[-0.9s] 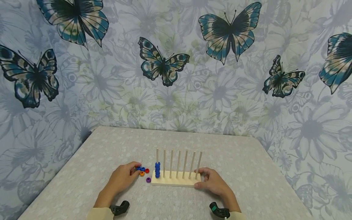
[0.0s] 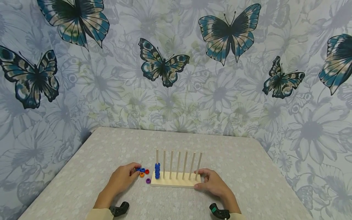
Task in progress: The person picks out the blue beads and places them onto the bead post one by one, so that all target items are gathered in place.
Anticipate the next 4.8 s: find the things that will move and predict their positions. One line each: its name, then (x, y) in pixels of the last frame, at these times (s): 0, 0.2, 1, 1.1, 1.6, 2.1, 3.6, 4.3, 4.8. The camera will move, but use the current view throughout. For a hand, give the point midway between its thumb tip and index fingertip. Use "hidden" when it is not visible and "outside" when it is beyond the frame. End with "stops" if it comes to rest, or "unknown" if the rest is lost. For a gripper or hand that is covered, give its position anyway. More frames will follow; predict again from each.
blue bead: (139, 169) (139, 169) (139, 168) (139, 168) (140, 167) (139, 165) (150, 134) (150, 135) (154, 140)
left hand: (136, 169) (137, 169) (137, 169) (137, 168) (137, 167) (137, 166) (148, 135) (148, 136) (153, 142)

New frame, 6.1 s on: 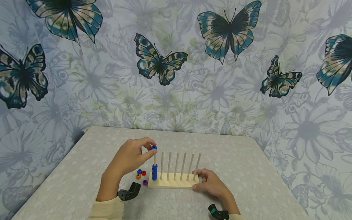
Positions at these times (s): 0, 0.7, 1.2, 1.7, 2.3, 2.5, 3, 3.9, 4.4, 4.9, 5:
blue bead: (155, 147) (155, 148) (155, 149) (155, 150) (155, 152) (155, 152) (155, 163) stops
left hand: (152, 150) (152, 150) (153, 151) (153, 152) (153, 154) (153, 154) (153, 153) (141, 153) (143, 161) (140, 164) (138, 165)

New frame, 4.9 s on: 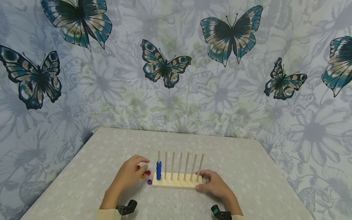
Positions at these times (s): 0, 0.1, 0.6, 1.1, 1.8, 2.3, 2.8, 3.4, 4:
blue bead: (145, 172) (145, 172) (145, 172) (145, 172) (145, 172) (145, 171) (143, 169) (142, 166) (142, 164)
left hand: (144, 164) (143, 164) (141, 167) (142, 170) (142, 170) (142, 171) (141, 168) (140, 166) (140, 164)

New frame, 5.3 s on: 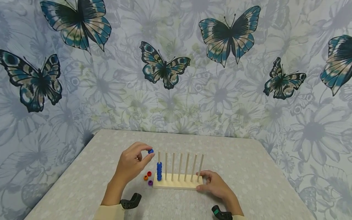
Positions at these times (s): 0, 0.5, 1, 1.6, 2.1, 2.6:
blue bead: (151, 151) (155, 149) (158, 150) (159, 152) (159, 152) (159, 161)
left hand: (149, 153) (153, 151) (155, 152) stops

